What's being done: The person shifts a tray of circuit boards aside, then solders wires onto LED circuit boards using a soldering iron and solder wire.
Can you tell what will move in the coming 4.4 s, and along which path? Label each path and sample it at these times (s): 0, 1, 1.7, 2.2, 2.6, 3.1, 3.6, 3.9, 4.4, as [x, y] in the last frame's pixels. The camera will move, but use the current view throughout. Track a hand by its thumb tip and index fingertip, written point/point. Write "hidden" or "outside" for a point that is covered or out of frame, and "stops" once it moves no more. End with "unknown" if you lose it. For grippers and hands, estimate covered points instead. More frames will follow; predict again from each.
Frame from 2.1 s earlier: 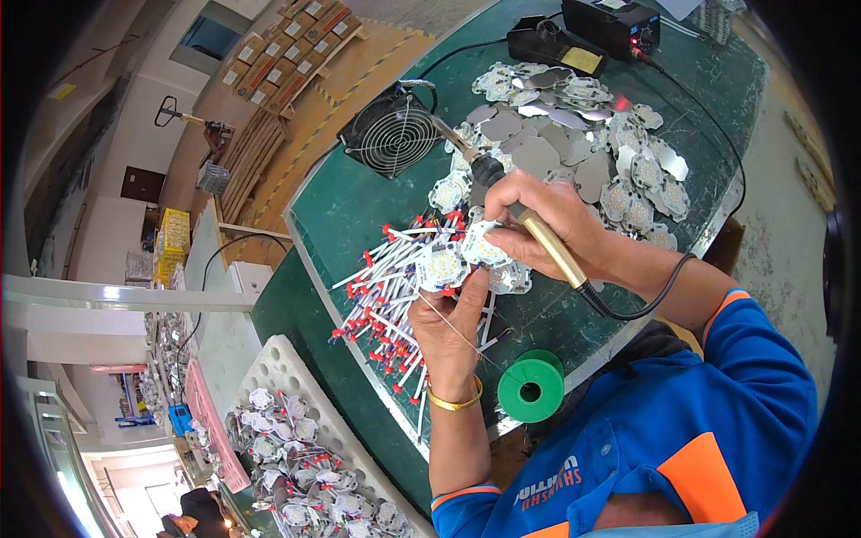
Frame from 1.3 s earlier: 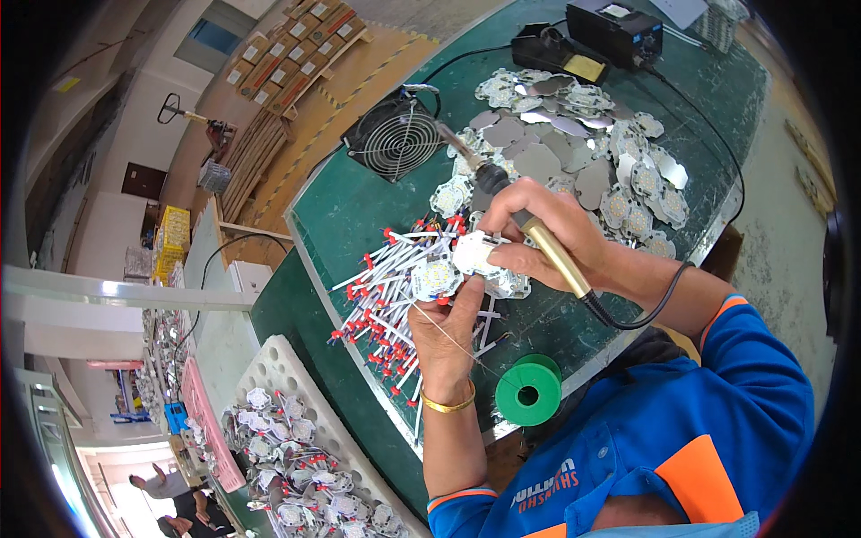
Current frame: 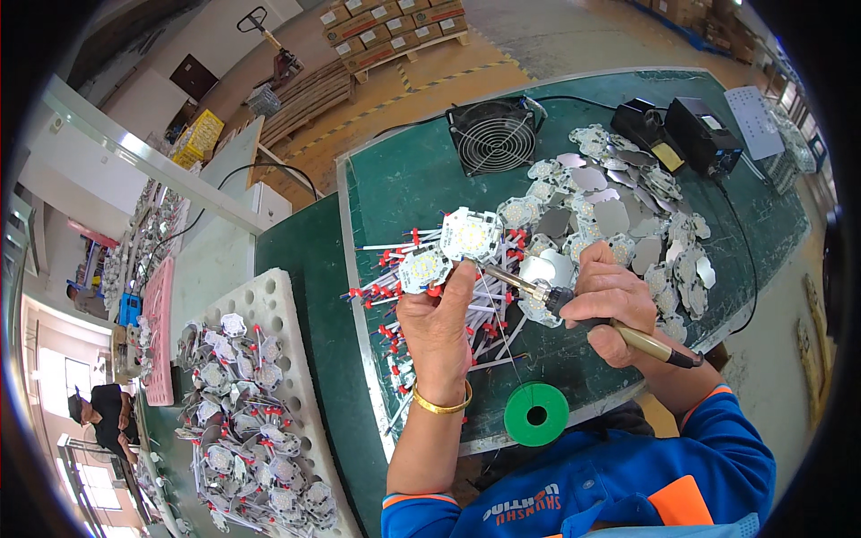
soldering iron with gold handle: [592, 316] [593, 313] [590, 257] [586, 267] [592, 276] [593, 280] [606, 302] [605, 313] [592, 315]
white LED circuit board: [424, 269] [428, 270] [501, 279] [489, 272] [495, 278] [495, 278] [426, 273] stops
white LED circuit board: [470, 234] [471, 236] [554, 273] [554, 270] [556, 275] [557, 274] [497, 265] stops
left hand: [464, 265]/[463, 263] [465, 266]/[470, 268] [535, 299]/[533, 284] [526, 286]/[529, 272] [529, 287]/[535, 275] [530, 284]/[533, 274] [472, 277]/[476, 271] stops
right hand: [590, 337]/[570, 311] [586, 321]/[573, 311] [562, 271]/[574, 250] [565, 271]/[576, 264] [565, 274]/[582, 272] [561, 279]/[580, 274] [595, 322]/[591, 289] [596, 321]/[590, 310] [583, 324]/[575, 314]

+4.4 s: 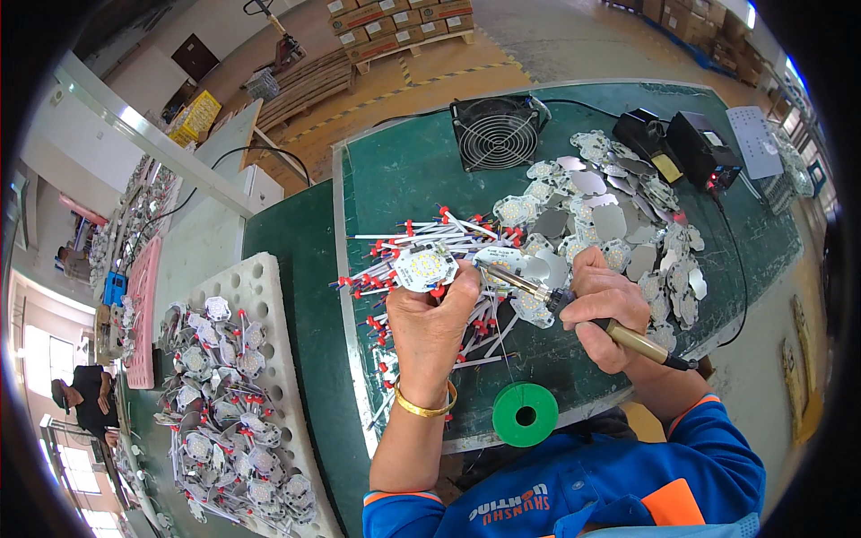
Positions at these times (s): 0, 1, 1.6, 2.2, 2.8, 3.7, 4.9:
soldering iron with gold handle: [589, 316] [574, 282] [583, 274] [590, 255] [534, 296] [590, 249] [592, 252]
thin solder wire: [499, 334] [509, 315] [490, 326] [460, 335] [474, 334] hidden [479, 335]
white LED circuit board: [425, 266] [474, 271] [482, 269] [426, 239] [433, 270] [342, 278] hidden
white LED circuit board: [499, 260] [539, 284] [549, 283] [444, 236] [446, 249] [359, 232] hidden
left hand: [470, 270]/[471, 270] [506, 287]/[510, 280] [519, 289]/[516, 275] [430, 267]/[465, 266] [485, 284]/[486, 270] [406, 253]/[411, 239] [522, 277]/[531, 275]
right hand: [579, 325]/[573, 314] [548, 291]/[559, 271] [553, 280]/[566, 270] [561, 265]/[567, 250] [533, 300]/[527, 292] [558, 268]/[581, 241] [558, 260]/[580, 237]

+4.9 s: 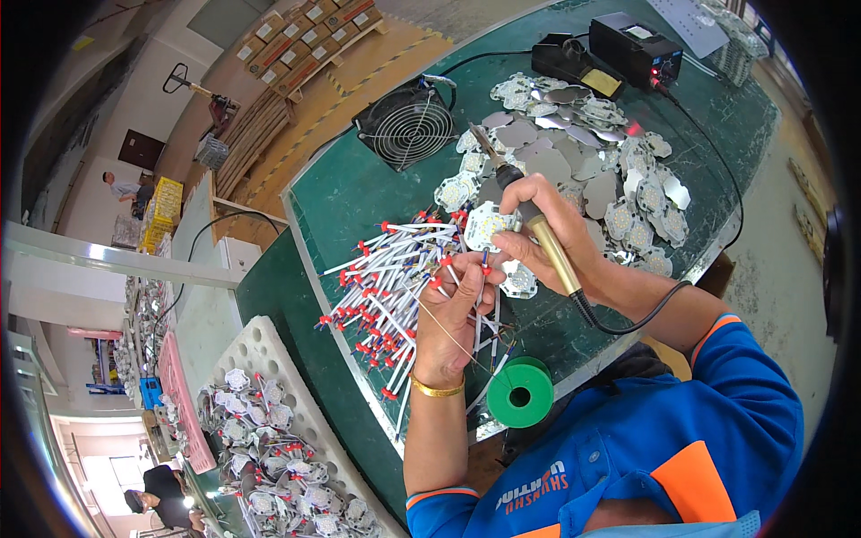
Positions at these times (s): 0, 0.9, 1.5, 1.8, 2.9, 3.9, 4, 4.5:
soldering iron with gold handle: [530, 214] [536, 214] [543, 219] [532, 220] [537, 221] [544, 303] stops
white LED circuit board: hidden hidden hidden [412, 286] [387, 293] [342, 317] stops
white LED circuit board: [490, 227] [488, 231] [492, 225] [486, 236] [446, 239] [394, 255] stops
left hand: [470, 264]/[482, 256] [472, 266]/[487, 260] [467, 263]/[478, 253] [473, 270]/[464, 253] [442, 264]/[442, 267] [394, 283]/[395, 291] stops
right hand: [499, 234]/[511, 204] [493, 245]/[517, 212] [501, 238]/[523, 213] [494, 244]/[512, 214] [496, 252]/[512, 222] [537, 324]/[503, 298] [532, 326]/[501, 299] [528, 328]/[498, 297]

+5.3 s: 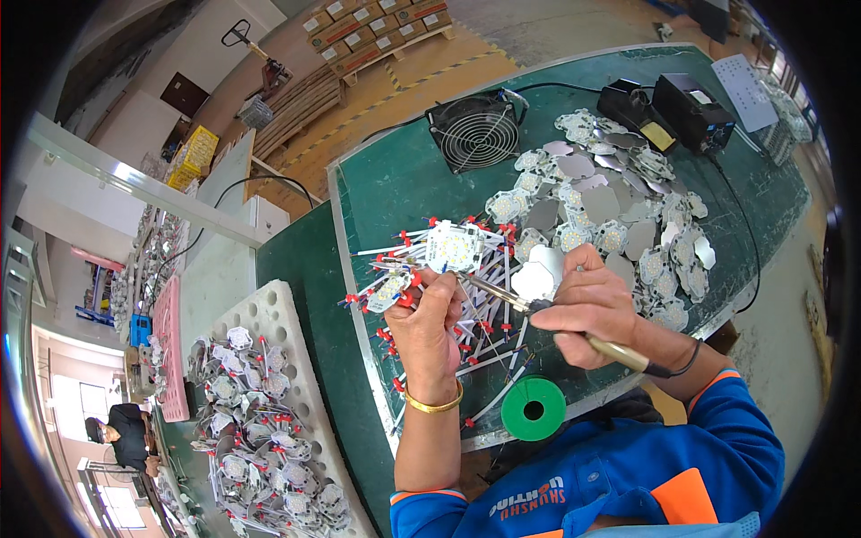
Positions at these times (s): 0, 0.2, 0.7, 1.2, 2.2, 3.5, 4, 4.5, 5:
soldering iron with gold handle: [572, 331] [590, 310] [566, 257] [576, 271] [591, 315] [572, 326] [580, 322] [565, 279] [581, 270]
thin solder wire: [482, 324] [483, 324] [485, 325] [488, 325] [492, 324] [492, 327] [491, 330] [504, 313] [493, 323]
white LED circuit board: [387, 291] [401, 285] [451, 281] [460, 279] [397, 294] [395, 292] [395, 288] [442, 281] [436, 292]
white LED circuit board: hidden hidden [477, 255] [454, 258] [403, 265] [402, 264] [419, 264] [437, 265] [454, 265]
white LED circuit board: [453, 247] [466, 251] [534, 273] [536, 271] [493, 277] [488, 271] [485, 278] [529, 281] [540, 281]
left hand: [444, 277]/[446, 284] [453, 276]/[456, 285] [513, 283]/[513, 278] [512, 283]/[518, 269] [460, 292]/[459, 275] [457, 286]/[457, 273] [453, 284]/[458, 274] [504, 284]/[506, 277] [512, 288]/[509, 280]
right hand: [553, 324]/[537, 317] [578, 324]/[563, 299] [542, 272]/[550, 250] [547, 276]/[561, 265] [586, 321]/[572, 314] [567, 323]/[546, 330] [571, 321]/[555, 322] [542, 285]/[548, 272] [552, 278]/[565, 269]

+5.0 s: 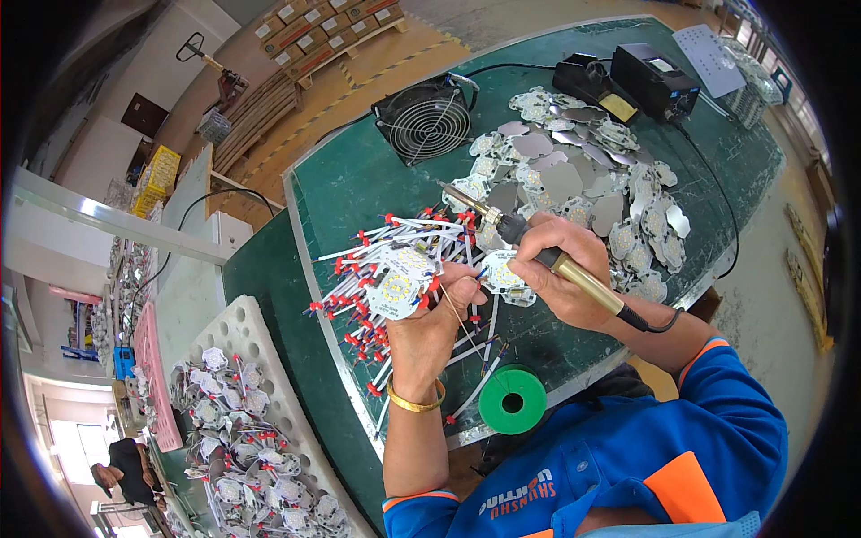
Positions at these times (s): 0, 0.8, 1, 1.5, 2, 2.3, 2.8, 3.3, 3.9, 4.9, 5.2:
soldering iron with gold handle: [545, 254] [551, 250] [558, 252] [551, 265] [541, 256] [546, 231] [499, 271] [524, 233] [545, 245] [540, 230] [525, 246]
thin solder wire: [459, 319] [466, 316] [460, 322] [475, 331] [472, 327] [456, 330] [420, 337] [443, 324] hidden hidden [450, 324]
white LED circuit board: [396, 293] [404, 286] [396, 303] [417, 320] [415, 315] [380, 314] [315, 315] [332, 300] [352, 283] [349, 327] [406, 323]
white LED circuit board: [410, 264] [420, 255] [408, 268] [443, 291] [451, 270] [397, 273] [301, 291] hidden hidden hidden hidden
white LED circuit board: [503, 270] [506, 271] [509, 268] [507, 292] [507, 291] [466, 261] [343, 252] [414, 207] hidden [357, 265] [449, 265]
white cable with red plug: hidden hidden hidden hidden hidden hidden hidden hidden hidden [479, 279] [479, 305]
left hand: [474, 280]/[471, 272] [474, 275]/[478, 264] [472, 279]/[471, 264] [484, 300]/[475, 285] [488, 290]/[481, 275] [433, 277]/[437, 267] [365, 264]/[360, 260] [457, 225]/[454, 229] [385, 259]/[381, 248] [391, 276]/[408, 270] [471, 289]/[484, 288]
right hand: [515, 267]/[528, 255] [518, 270]/[527, 253] [519, 264]/[538, 255] [519, 283]/[531, 269] [513, 285]/[520, 263] [512, 247]/[523, 226] [501, 278]/[487, 266] [506, 254]/[510, 230] [500, 272]/[527, 239] [512, 245]/[523, 230] [500, 274]/[508, 256]

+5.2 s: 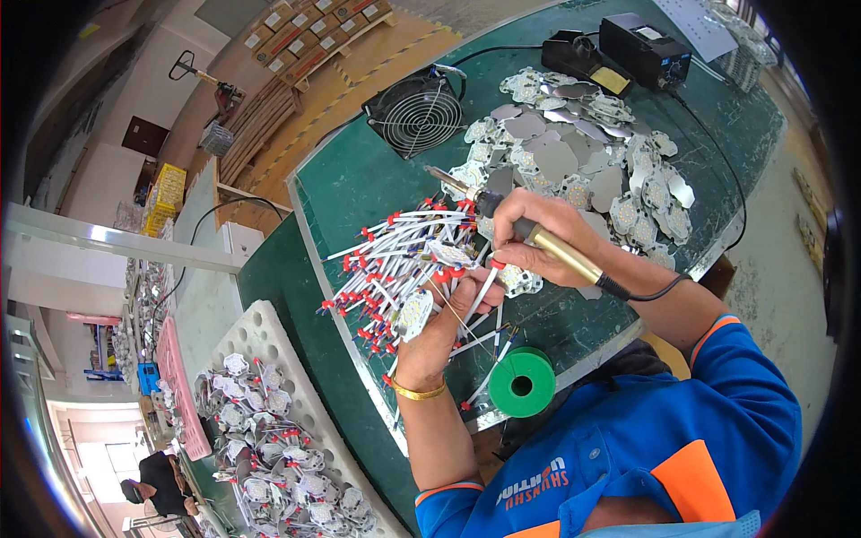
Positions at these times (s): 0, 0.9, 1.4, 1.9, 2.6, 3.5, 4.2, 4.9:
soldering iron with gold handle: [523, 230] [535, 244] [528, 267] [553, 222] [536, 219] [539, 226] [542, 239] [567, 247]
white LED circuit board: [413, 315] hidden hidden hidden [412, 319] [419, 306] [421, 306] [376, 327]
white LED circuit board: [451, 254] [425, 257] [425, 254] [426, 252] [417, 260] [442, 255] [448, 252] hidden
white LED circuit board: hidden hidden hidden [492, 249] [482, 241] [495, 245] [494, 252] [419, 245]
white cable with red plug: [483, 292] [493, 288] [488, 280] [467, 278] [462, 276] [486, 282] [487, 287] hidden
left hand: [474, 277]/[488, 274] [494, 272]/[497, 268] [482, 269]/[488, 257] [458, 268]/[455, 254] [466, 267]/[454, 257] [483, 270]/[474, 261] [490, 280]/[479, 268] [427, 272]/[428, 285]
right hand: [501, 259]/[507, 241] [498, 257]/[512, 239] [508, 276]/[509, 272] [508, 247]/[530, 219] [498, 260]/[512, 216] [508, 240]/[518, 219] [507, 250]/[519, 234] [538, 288]/[528, 242]

